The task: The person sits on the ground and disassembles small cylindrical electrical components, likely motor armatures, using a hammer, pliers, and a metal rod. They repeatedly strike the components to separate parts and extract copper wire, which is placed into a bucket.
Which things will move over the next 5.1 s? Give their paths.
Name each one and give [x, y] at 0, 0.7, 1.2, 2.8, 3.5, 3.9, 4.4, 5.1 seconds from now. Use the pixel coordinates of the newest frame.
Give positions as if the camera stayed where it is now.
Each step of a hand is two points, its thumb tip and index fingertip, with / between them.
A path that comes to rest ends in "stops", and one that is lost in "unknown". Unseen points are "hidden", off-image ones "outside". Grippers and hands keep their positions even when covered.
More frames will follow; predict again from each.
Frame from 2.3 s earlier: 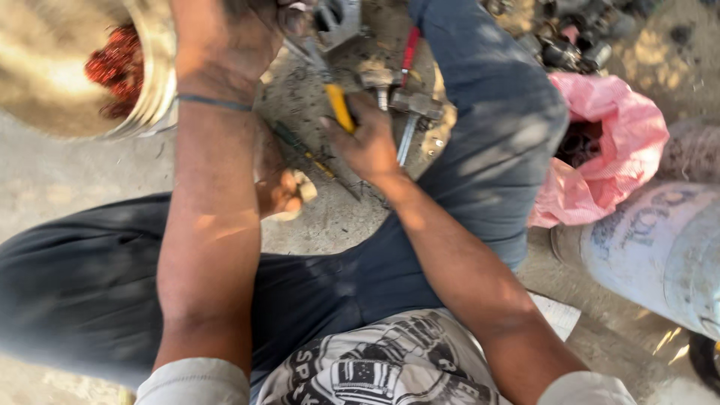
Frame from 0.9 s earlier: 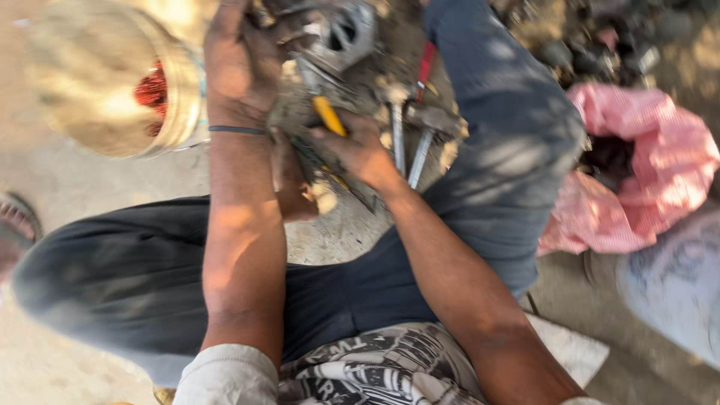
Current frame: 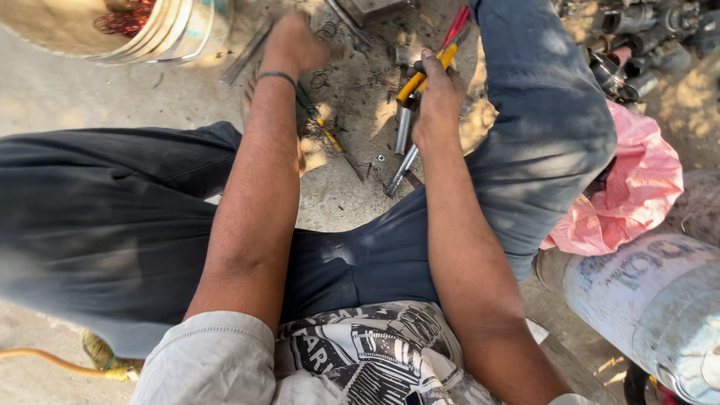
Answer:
yellow-handled pliers: [428, 72] [397, 43] [435, 86] [438, 72] stops
small cylindrical motor armature: hidden hidden [435, 83] hidden [433, 80] [401, 109] [372, 131] hidden
tangled bundle of dark copper wire: hidden hidden hidden hidden [373, 164] [381, 123] [393, 65] [401, 107]
left hand: [336, 54]/[303, 27] [328, 31]/[315, 13] [431, 113]/[441, 71] [326, 93]/[346, 85] [399, 153]/[401, 156] [391, 67]/[394, 57] [419, 28]/[417, 31] [435, 73]/[437, 120]
right hand: [429, 49]/[422, 58] [402, 55]/[404, 46] [464, 66]/[457, 48] [341, 134]/[344, 106] [410, 77]/[426, 52] [389, 112]/[397, 96] [355, 134]/[355, 119] [389, 96]/[389, 91]

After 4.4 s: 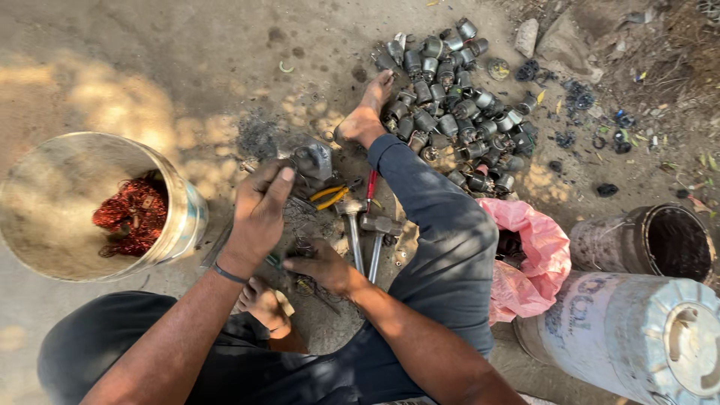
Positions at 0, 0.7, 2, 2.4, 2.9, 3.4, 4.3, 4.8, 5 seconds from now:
small cylindrical motor armature: [302, 254] hidden [365, 202] [304, 249] [346, 208] [303, 241] [315, 232] [326, 225] [383, 113]
tangled bundle of dark copper wire: [290, 202] [312, 229] [318, 241] [285, 176] [330, 260] [85, 147] [185, 163] [260, 190] [282, 197]
left hand: [297, 178]/[301, 180] [306, 197]/[323, 225] [338, 237]/[309, 253] [278, 190]/[279, 166] [344, 231]/[325, 259] outside/[49, 124] [138, 167]/[194, 142] unknown
right hand: [287, 260]/[286, 250] [311, 227]/[311, 224] [352, 201]/[356, 189] [289, 262]/[288, 247] [336, 214]/[338, 197] [294, 241]/[300, 225] [269, 211]/[286, 159] [311, 225]/[322, 228] [366, 128]/[367, 131]

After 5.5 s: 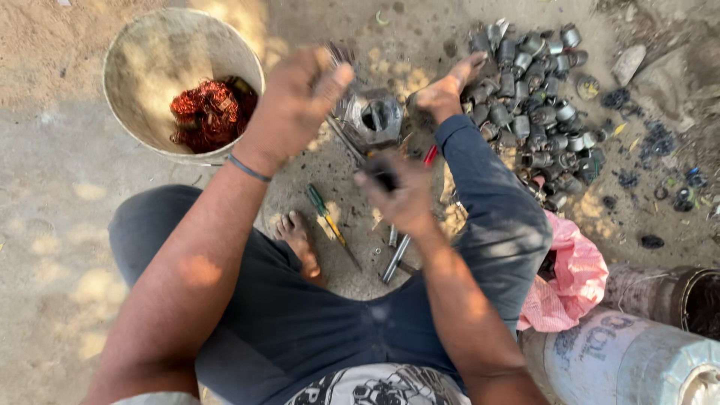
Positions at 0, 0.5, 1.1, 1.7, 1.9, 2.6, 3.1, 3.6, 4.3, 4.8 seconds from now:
small cylindrical motor armature: [381, 174] hidden hidden hidden hidden [381, 175] [360, 186] [365, 189] [365, 210] [367, 199]
tangled bundle of dark copper wire: [335, 70] [369, 161] [393, 160] [401, 145] [402, 145] [404, 139] [393, 158] [393, 150] [374, 178] [377, 169]
left hand: [344, 64]/[325, 83] [378, 124]/[387, 125] [398, 135]/[403, 148] [401, 124]/[408, 118] [406, 112]/[414, 109] [402, 113]/[411, 132] [401, 134]/[400, 147] [400, 140]/[385, 155] [397, 153]/[395, 164] [407, 142]/[405, 145]
right hand: [363, 174]/[372, 170] [385, 146]/[382, 123] [422, 123]/[422, 124] [414, 130]/[390, 122] [418, 137]/[391, 111] [383, 143]/[389, 107] [384, 142]/[385, 129] [377, 144]/[383, 134] [372, 162]/[368, 129] [381, 154]/[383, 122]

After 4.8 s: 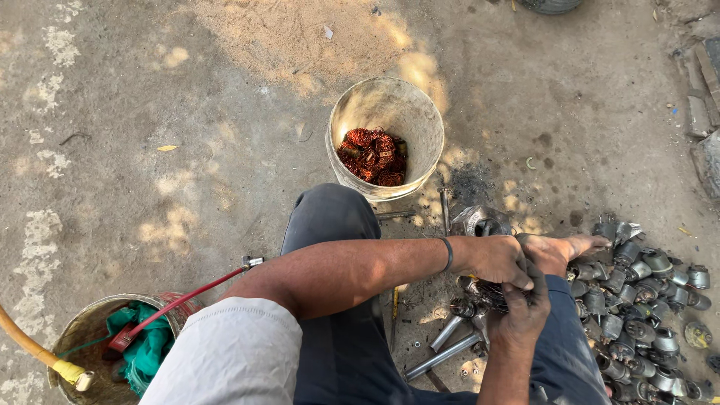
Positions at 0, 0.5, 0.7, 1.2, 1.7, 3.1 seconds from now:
small cylindrical motor armature: [462, 307] [478, 311] [477, 306] [475, 294] [472, 281] [472, 281]
tangled bundle of dark copper wire: [491, 291] [518, 299] [530, 286] [520, 287] [529, 269] [503, 280]
left hand: [531, 290]/[524, 290] [537, 247]/[534, 233] [539, 263]/[524, 256] [537, 267]/[511, 271] [537, 249]/[502, 250] [531, 296]/[494, 264]
right hand: [509, 285]/[522, 261] [537, 293]/[547, 282] [566, 301]/[551, 282] [551, 284]/[531, 284] [542, 270]/[550, 260] [485, 282]/[498, 287]

